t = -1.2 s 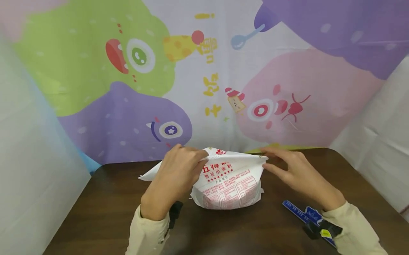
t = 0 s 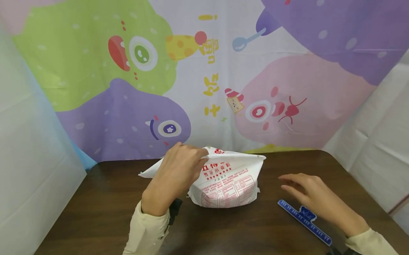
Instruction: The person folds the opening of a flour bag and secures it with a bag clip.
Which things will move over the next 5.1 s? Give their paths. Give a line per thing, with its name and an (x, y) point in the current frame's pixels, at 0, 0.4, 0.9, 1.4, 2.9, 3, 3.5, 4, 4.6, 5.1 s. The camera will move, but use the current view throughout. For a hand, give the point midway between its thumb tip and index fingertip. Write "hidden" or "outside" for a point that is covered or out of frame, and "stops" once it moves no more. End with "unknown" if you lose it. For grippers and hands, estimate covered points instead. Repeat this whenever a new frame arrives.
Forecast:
blue and white bag clip: (305, 220) (305, 220) (305, 220) (305, 220) (298, 209) (298, 209) (298, 211) (298, 202) (298, 196) (297, 196)
right hand: (274, 180) (282, 187) (290, 194) (294, 204) (294, 206) (293, 207) (294, 209) (297, 204) (297, 195) (296, 201)

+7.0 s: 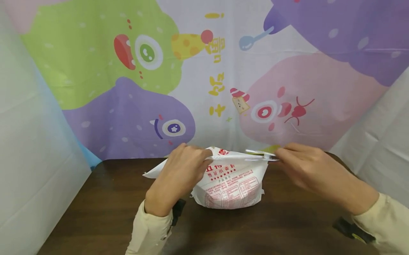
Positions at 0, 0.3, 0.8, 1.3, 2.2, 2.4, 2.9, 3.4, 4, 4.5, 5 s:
blue and white bag clip: (261, 156) (249, 160) (246, 152) (242, 153) (244, 152) (244, 153) (243, 152) (240, 153) (238, 154) (236, 154) (233, 157)
left hand: (206, 163) (205, 163) (204, 162) (204, 162) (214, 158) (215, 157) (213, 158) (211, 159) stops
right hand: (271, 157) (264, 160) (262, 155) (256, 159) (249, 151) (249, 151) (249, 154) (246, 155) (245, 155) (245, 157) (242, 160)

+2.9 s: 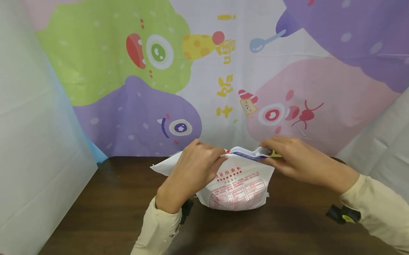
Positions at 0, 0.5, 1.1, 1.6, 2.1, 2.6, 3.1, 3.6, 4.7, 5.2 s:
blue and white bag clip: (251, 154) (247, 155) (246, 156) (244, 155) (241, 159) (240, 158) (240, 160) (240, 161) (246, 158) (246, 156)
right hand: (256, 156) (253, 157) (252, 158) (253, 159) (250, 162) (247, 162) (249, 163) (249, 163) (248, 155) (249, 157)

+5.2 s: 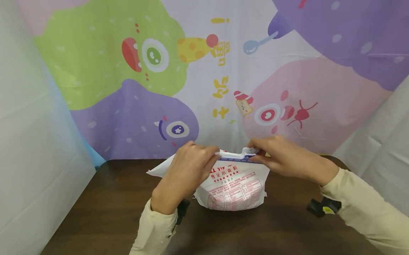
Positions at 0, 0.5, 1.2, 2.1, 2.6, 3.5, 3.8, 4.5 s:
blue and white bag clip: (242, 157) (243, 156) (241, 158) (240, 162) (243, 159) (240, 156) (240, 152) (235, 147)
left hand: (214, 156) (216, 150) (214, 156) (214, 157) (213, 155) (214, 152) (211, 144) (213, 160)
right hand: (245, 157) (245, 155) (243, 160) (237, 162) (245, 148) (247, 160) (246, 157) (244, 153)

